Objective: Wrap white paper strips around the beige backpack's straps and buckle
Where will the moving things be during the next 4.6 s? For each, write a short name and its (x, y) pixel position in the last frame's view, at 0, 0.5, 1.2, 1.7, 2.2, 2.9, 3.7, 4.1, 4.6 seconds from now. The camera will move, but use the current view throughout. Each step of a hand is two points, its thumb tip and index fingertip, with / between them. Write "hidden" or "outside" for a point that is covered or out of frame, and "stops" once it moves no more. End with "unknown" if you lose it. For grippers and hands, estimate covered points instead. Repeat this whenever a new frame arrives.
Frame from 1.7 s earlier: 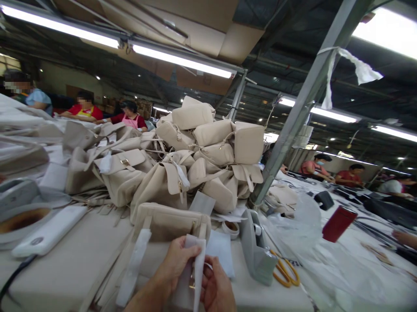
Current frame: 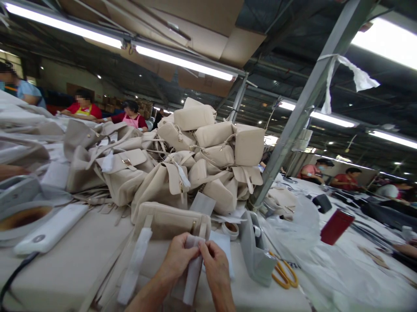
white paper strip: (193, 269) (192, 272) (194, 272) (194, 278) (189, 271) (187, 263) (189, 261) (188, 263) (187, 265)
piece of clear tape: hidden hidden hidden hidden hidden hidden hidden (261, 237) (269, 271)
left hand: (204, 249)/(198, 249) (194, 249)/(191, 253) (204, 246)/(199, 254) (205, 246)/(198, 253) (203, 242)/(195, 252) (201, 245)/(196, 255) (201, 245)/(194, 258) stops
right hand: (201, 241)/(201, 256) (200, 247)/(199, 255) (200, 245)/(199, 251) (197, 263)/(196, 246) (200, 254)/(196, 250) (199, 235)/(196, 247) (261, 234)/(263, 245) (259, 235)/(267, 244) (275, 283)/(283, 301)

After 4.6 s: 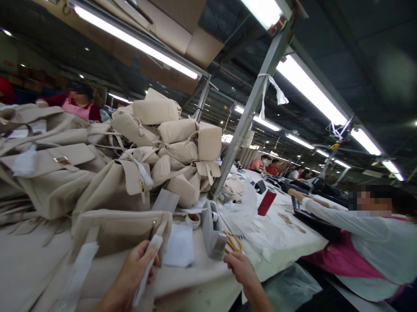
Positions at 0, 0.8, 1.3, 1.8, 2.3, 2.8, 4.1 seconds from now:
beige backpack: (116, 256) (115, 264) (114, 263) (114, 262) (112, 263) (113, 261) (115, 264)
white paper strip: (147, 267) (148, 269) (142, 273) (142, 272) (145, 274) (142, 275) (152, 273)
piece of clear tape: (223, 250) (160, 248) (156, 252) hidden hidden hidden hidden
left hand: (164, 243)/(156, 258) (163, 244)/(158, 258) (154, 238)/(157, 249) (153, 236)/(158, 247) (153, 238)/(157, 234) (152, 246)/(152, 245) (151, 255)/(157, 264)
right hand: (227, 258)/(232, 270) (161, 246)/(167, 257) (159, 253)/(159, 261) (156, 249)/(160, 250) (154, 250)/(154, 252) (160, 236)/(153, 237) (159, 255)/(156, 240)

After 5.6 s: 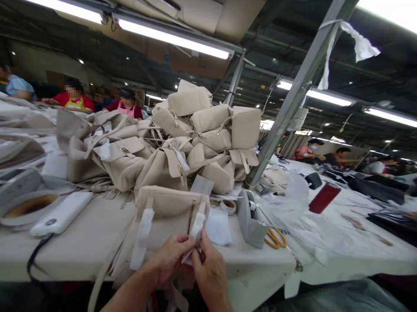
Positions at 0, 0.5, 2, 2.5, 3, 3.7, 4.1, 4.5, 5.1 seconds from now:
piece of clear tape: hidden hidden hidden hidden (266, 222) (198, 253) (198, 252) hidden hidden
right hand: (196, 249)/(199, 228) (194, 235)/(191, 234) (211, 220)/(207, 228) (254, 207)/(256, 216) (268, 229)/(275, 239) (199, 255)/(203, 264) (197, 252)/(201, 262) (192, 255)/(192, 253) (191, 250)/(195, 252)

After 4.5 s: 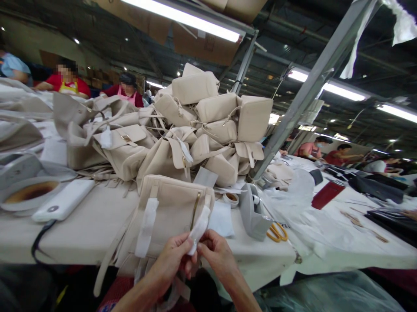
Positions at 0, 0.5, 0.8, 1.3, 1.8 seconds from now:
left hand: (198, 237)/(196, 257) (196, 235)/(198, 243) (197, 237)/(201, 234) (196, 241)/(179, 218) (193, 243)/(177, 219)
right hand: (196, 246)/(196, 243) (195, 241)/(198, 243) (193, 241)/(197, 239) (198, 249)/(187, 239) (191, 239)/(191, 228)

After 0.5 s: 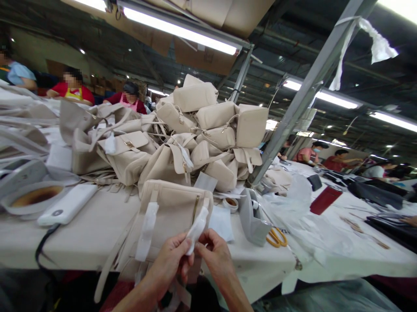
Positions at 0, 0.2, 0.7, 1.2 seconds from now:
left hand: (196, 238)/(199, 246) (197, 240)/(202, 238) (197, 244)/(179, 222) (193, 246)/(178, 223)
right hand: (195, 245)/(199, 247) (194, 245)/(198, 243) (199, 252)/(188, 242) (192, 242)/(191, 232)

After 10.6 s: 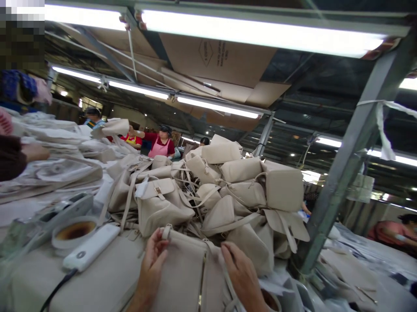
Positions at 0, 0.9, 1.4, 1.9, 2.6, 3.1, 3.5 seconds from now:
beige backpack: (186, 276) hidden hidden (185, 281) (185, 285) (186, 280) (189, 284)
white paper strip: hidden (263, 280) (266, 279) (264, 274) (172, 301) (159, 291) (158, 292)

